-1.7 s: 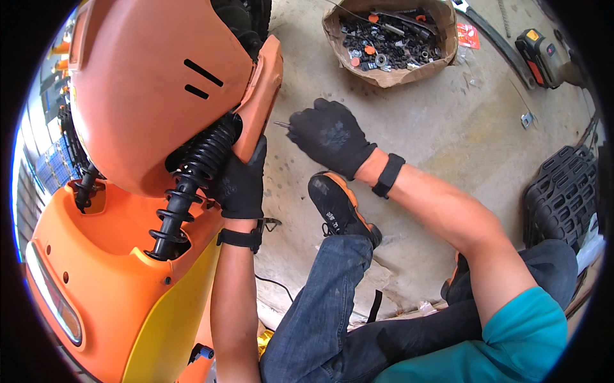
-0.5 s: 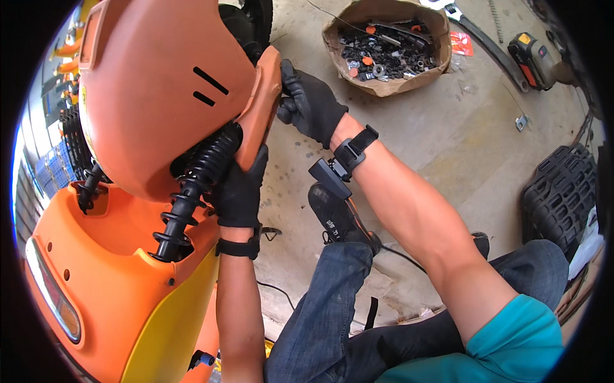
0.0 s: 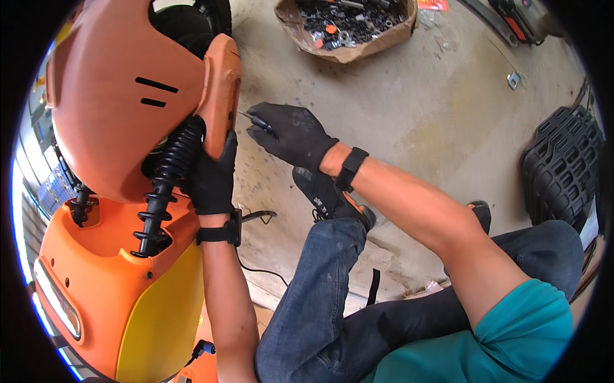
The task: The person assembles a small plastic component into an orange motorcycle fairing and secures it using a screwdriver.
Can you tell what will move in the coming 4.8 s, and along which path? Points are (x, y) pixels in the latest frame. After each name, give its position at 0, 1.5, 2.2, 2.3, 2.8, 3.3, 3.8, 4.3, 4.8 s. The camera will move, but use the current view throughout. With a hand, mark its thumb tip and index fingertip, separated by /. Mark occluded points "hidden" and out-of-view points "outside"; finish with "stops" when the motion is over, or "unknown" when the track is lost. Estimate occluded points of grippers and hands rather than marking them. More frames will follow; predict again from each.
right hand: (255, 132)/(256, 117) (246, 132)/(242, 134) (253, 133)/(254, 124) (253, 132)/(252, 121) (256, 131)/(251, 122) (254, 136)/(253, 128) (258, 128)/(256, 123) (256, 135)/(261, 129) (257, 129)/(260, 127)

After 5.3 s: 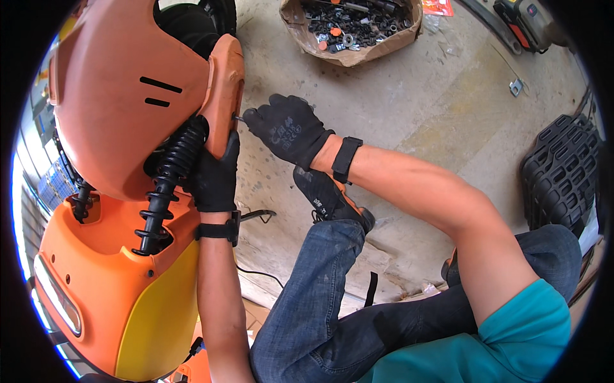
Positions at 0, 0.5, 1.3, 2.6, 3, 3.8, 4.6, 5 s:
right hand: (261, 128)/(254, 121) (249, 133)/(244, 137) (258, 128)/(258, 124) (256, 131)/(260, 126) (256, 130)/(256, 124) (253, 134)/(241, 129) (259, 129)/(255, 123) (260, 128)/(255, 121)

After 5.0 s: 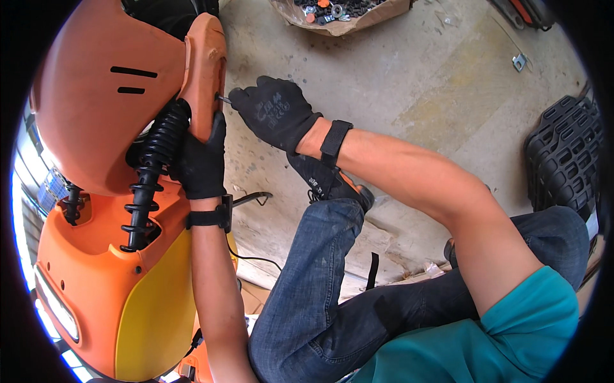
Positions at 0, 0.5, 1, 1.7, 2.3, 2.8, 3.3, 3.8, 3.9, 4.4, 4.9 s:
small black-handled screwdriver: (232, 102) (230, 100) (234, 99) (236, 104) (233, 99) (232, 99) (255, 100) (236, 103) stops
right hand: (247, 107)/(242, 101) (248, 105)/(237, 98) (238, 118)/(228, 116) (249, 107)/(245, 103) (250, 104)/(242, 98) (253, 105)/(245, 101) (252, 112)/(251, 107) (247, 109)/(245, 104) (247, 107)/(245, 104) (247, 106)/(240, 99) (241, 113)/(234, 109)

